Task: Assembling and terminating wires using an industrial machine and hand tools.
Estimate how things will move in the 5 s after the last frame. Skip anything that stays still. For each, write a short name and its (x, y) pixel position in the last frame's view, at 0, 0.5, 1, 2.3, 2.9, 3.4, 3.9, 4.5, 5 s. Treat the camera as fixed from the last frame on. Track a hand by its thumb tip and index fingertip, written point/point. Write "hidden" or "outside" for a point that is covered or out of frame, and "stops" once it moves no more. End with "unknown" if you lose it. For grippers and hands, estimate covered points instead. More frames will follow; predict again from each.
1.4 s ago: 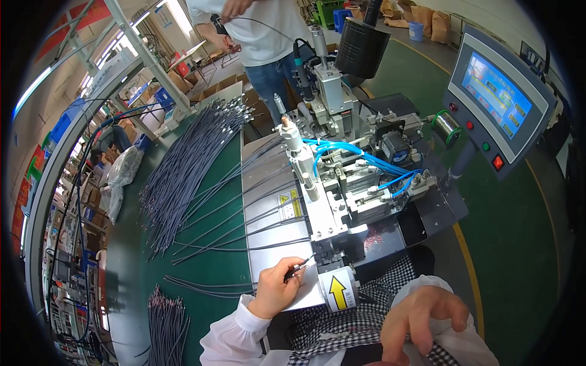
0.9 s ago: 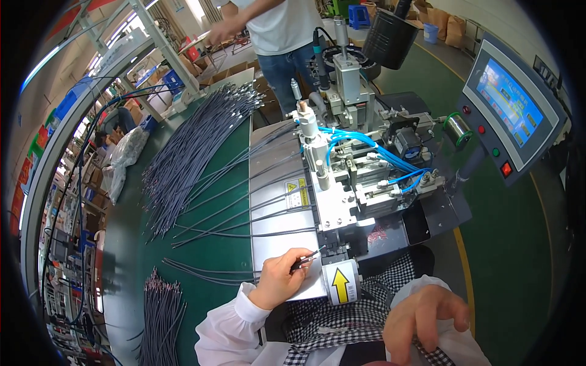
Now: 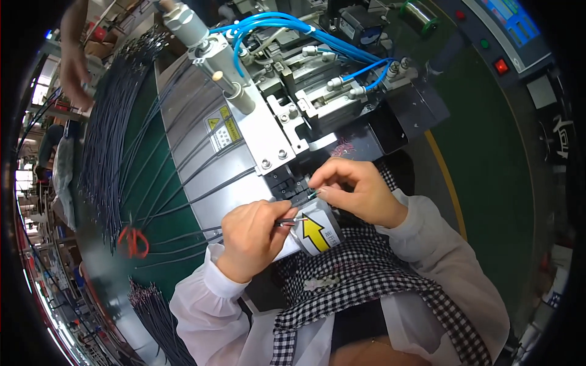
small bunch of black cables: (201, 245) (198, 251) (204, 241) (223, 235) (202, 231) (208, 233) (214, 244) (221, 250) (220, 244)
single black cable: (203, 231) (205, 240) (206, 231) (227, 235) (201, 228) (205, 230) (200, 207) stops
left hand: (293, 216)/(287, 210) (285, 212)/(283, 206) (291, 208)/(287, 208) (298, 209)/(303, 187) (268, 218)/(281, 196) (278, 208)/(280, 189) (292, 209)/(286, 206) (298, 213)/(296, 208) (351, 239)/(348, 227)
right hand: (321, 193)/(315, 186) (315, 195)/(309, 191) (317, 197)/(316, 197) (314, 180)/(315, 179) (312, 176)/(307, 179) (313, 213)/(311, 211) (313, 193)/(306, 189) (324, 199)/(317, 195) (268, 198)/(249, 191)

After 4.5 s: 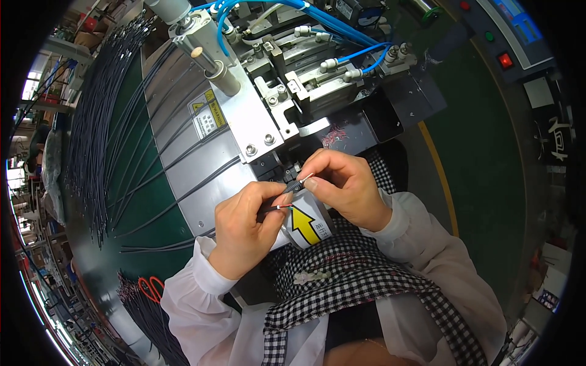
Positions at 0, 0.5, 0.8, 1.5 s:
red-handled scissors: (151, 290) (151, 290) (151, 290) (93, 322)
small bunch of black cables: (200, 240) (202, 233) (133, 245) (188, 235)
left hand: (280, 199)/(278, 193) (337, 227)/(335, 214) (309, 239)/(315, 231) (275, 179)/(276, 172)
right hand: (308, 184)/(301, 180) (242, 181)/(222, 174) (168, 283)/(159, 286) (106, 294)/(106, 266)

